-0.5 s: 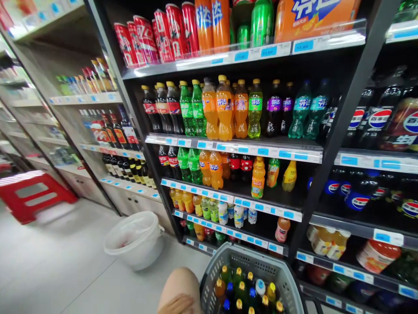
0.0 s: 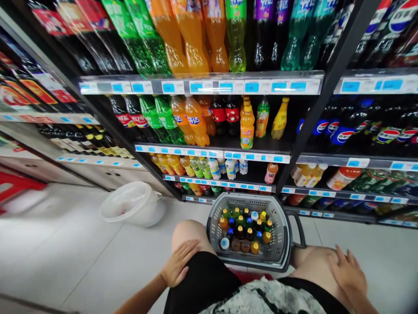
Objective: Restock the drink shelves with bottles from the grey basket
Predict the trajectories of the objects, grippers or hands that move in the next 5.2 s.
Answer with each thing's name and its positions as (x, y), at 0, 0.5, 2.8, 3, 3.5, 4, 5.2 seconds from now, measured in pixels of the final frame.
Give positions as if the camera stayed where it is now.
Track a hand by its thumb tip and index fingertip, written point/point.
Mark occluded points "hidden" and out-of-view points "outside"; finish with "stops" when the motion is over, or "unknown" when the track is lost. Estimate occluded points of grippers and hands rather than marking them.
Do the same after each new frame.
cola bottle with red label and yellow cap: (240, 234) (240, 234) (241, 229) (241, 225) (220, 252) outside (201, 312)
left hand: (189, 268)/(201, 248) (215, 221)/(214, 226) (241, 226)/(242, 225) (241, 219)/(241, 218) (231, 236)/(224, 227) (181, 234)/(202, 228) (175, 213)/(195, 212)
right hand: (331, 254)/(338, 247) (322, 246)/(321, 244) (312, 239)/(311, 242) (311, 239)/(311, 241) (314, 241)/(315, 244) stops

